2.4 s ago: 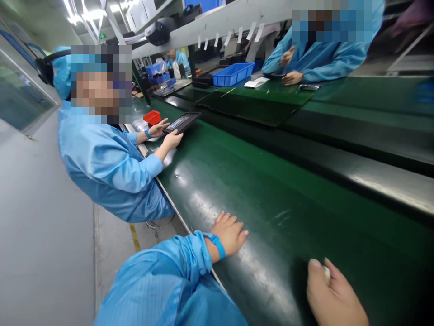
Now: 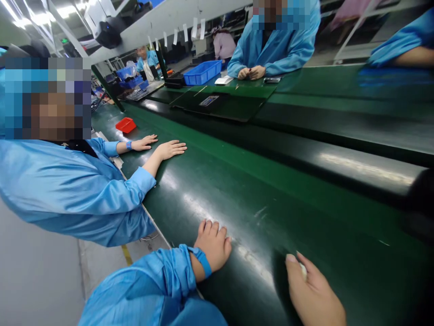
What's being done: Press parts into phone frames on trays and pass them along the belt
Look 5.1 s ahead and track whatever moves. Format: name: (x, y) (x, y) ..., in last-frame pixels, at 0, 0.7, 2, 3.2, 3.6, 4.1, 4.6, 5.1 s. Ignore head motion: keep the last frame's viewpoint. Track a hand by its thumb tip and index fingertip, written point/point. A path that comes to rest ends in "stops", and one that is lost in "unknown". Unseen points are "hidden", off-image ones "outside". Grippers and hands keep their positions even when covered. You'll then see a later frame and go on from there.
white pen-shaped pressing tool: (302, 270) hidden hidden hidden hidden outside outside (300, 306)
black tray with phone frame: hidden outside (345, 259) (267, 268) (275, 272) (267, 263) stops
left hand: (229, 240)/(227, 229) (228, 234)/(223, 223) (229, 242)/(231, 239) (230, 294)/(238, 286) (238, 287)/(243, 280) (248, 286)/(255, 283) (261, 285)/(261, 282) (261, 281)/(262, 282)
right hand: (290, 257)/(293, 257) (393, 251)/(390, 249) (267, 261)/(278, 275) (241, 301)/(236, 299) (247, 300)/(238, 291) (260, 287)/(254, 293) (318, 295)/(312, 284) (323, 318)/(320, 298)

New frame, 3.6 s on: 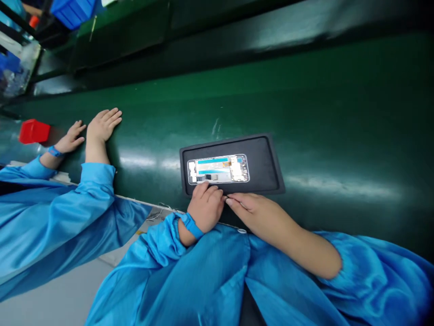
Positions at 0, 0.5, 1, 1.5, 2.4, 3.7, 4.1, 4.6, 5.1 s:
white pen-shaped pressing tool: hidden (255, 219) (266, 187) (258, 176) (253, 176) (269, 173) (257, 176) (252, 175) (267, 173)
black tray with phone frame: (231, 167) (224, 165) (223, 164) (224, 164) (222, 163) (225, 161) stops
left hand: (219, 199)/(220, 191) (224, 192)/(229, 187) (232, 184)/(233, 182) (232, 182)/(234, 182) (233, 181)/(232, 182) (230, 181)/(232, 179) (231, 181)/(233, 179) (232, 181)/(234, 180) (232, 186)/(235, 184)
right hand: (226, 201)/(221, 201) (232, 186)/(231, 193) (265, 160)/(262, 157) (272, 171)/(267, 161) (266, 175)/(266, 164) (288, 168)/(286, 154) (270, 177)/(270, 162) (263, 178)/(261, 164) (245, 189)/(239, 184)

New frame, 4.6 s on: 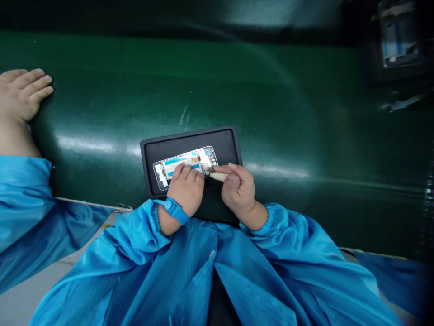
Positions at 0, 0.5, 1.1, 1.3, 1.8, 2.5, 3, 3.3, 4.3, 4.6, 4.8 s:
white pen-shaped pressing tool: (218, 176) (232, 173) (248, 171) (234, 173) (227, 176) (224, 177) (231, 168) (235, 168) (211, 158) stops
black tray with phone frame: (191, 161) (192, 164) (201, 164) (208, 164) (216, 170) (224, 177) (216, 186) (205, 173) (190, 147) stops
left hand: (200, 178)/(202, 176) (199, 184)/(203, 181) (203, 182)/(205, 179) (204, 180)/(205, 177) (204, 181)/(205, 177) (204, 180)/(205, 178) (204, 177)/(203, 178) (200, 161)/(200, 155) (197, 166)/(197, 161) stops
right hand: (228, 179)/(228, 165) (211, 187)/(206, 182) (232, 164)/(230, 157) (251, 163)/(245, 154) (239, 171)/(238, 161) (235, 173)/(228, 167) (247, 152)/(233, 151) (256, 152)/(246, 149) (221, 152)/(220, 142) (215, 153)/(210, 146) (190, 155)/(189, 158)

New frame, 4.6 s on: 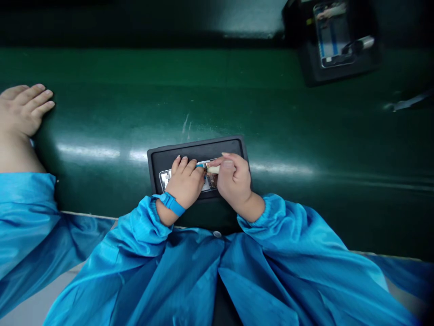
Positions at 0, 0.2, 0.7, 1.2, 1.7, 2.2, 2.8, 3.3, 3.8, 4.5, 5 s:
white pen-shaped pressing tool: (214, 169) (217, 168) (223, 165) (266, 164) (310, 120) hidden hidden hidden hidden (250, 163) (240, 163)
black tray with phone frame: (198, 168) (200, 168) (213, 180) (241, 194) (82, 115) outside stops
taped black tray with phone frame: (334, 37) (334, 37) (334, 37) (334, 37) (334, 37) outside (219, 169) (201, 180) (202, 171) (199, 166) (199, 164)
left hand: (202, 174)/(202, 169) (202, 176)/(202, 167) (198, 168)/(198, 169) (174, 201)/(169, 187) (109, 157)/(106, 166) unknown
right hand: (223, 164)/(216, 156) (197, 167)/(195, 168) (243, 146)/(232, 146) (281, 135)/(275, 135) (307, 107)/(295, 110) (296, 70)/(291, 68) (205, 202)/(197, 194) (216, 181)/(208, 180) (218, 175)/(215, 185) (265, 139)/(254, 135) (252, 157)/(252, 146)

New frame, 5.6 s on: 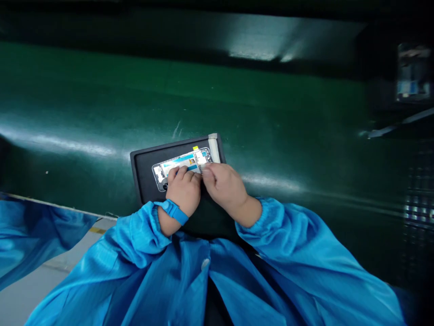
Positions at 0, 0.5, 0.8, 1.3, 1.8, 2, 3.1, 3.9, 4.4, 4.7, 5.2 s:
white pen-shaped pressing tool: (218, 169) (218, 167) (215, 165) (205, 161) (199, 161) (203, 160) (221, 156) (257, 154) hidden hidden hidden
taped black tray with phone frame: (178, 169) (177, 167) (177, 166) (175, 166) (175, 165) (178, 164) (179, 168) (111, 140) (69, 123) stops
black tray with phone frame and cable: (406, 71) (406, 71) (406, 71) (406, 71) (406, 71) (406, 71) (406, 71) (406, 71) (406, 71) (336, 61) (215, 156)
left hand: (197, 179)/(198, 179) (190, 160)/(190, 155) (188, 165)/(187, 167) (192, 169)/(192, 164) (192, 170)/(194, 163) (190, 172)/(193, 163) (170, 148)/(172, 152) unknown
right hand: (205, 169)/(201, 169) (237, 152)/(231, 148) (227, 150)/(224, 146) (217, 152)/(215, 145) (204, 156)/(200, 149) (182, 159)/(182, 157) (244, 136)/(238, 132) (252, 145)/(247, 145) (320, 101)/(331, 95) (318, 87)/(317, 89) (181, 186)/(182, 184)

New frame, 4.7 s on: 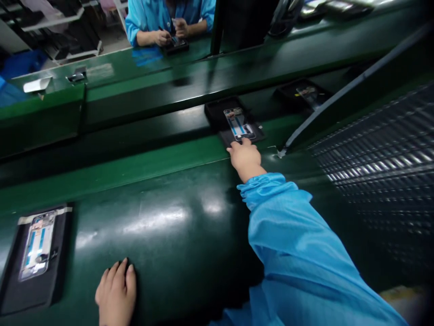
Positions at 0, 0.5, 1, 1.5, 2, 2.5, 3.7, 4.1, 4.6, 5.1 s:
white pen-shaped pressing tool: hidden hidden hidden hidden hidden hidden (180, 271) (179, 271) (176, 270) (184, 247)
black tray with phone frame and cable: (235, 122) (182, 242) (150, 284) (155, 285) (150, 285) (149, 285) (154, 271) (154, 269) (153, 269) (144, 286)
left hand: (130, 268)/(129, 261) (154, 253)/(158, 240) (117, 254)/(118, 241) (171, 288)/(171, 272) (168, 270)/(169, 263) (168, 274)/(170, 271) (171, 268)/(174, 261) (172, 269)/(175, 261) (172, 269)/(174, 263) (119, 261)/(125, 244)
right hand: (230, 147)/(232, 145) (159, 286)/(161, 279) (203, 257)/(198, 242) (190, 279)/(191, 270) (182, 267)/(184, 255) (180, 277)/(182, 269) (187, 264)/(183, 254) (185, 266)/(182, 254) (175, 269)/(172, 263) (190, 231)/(188, 222)

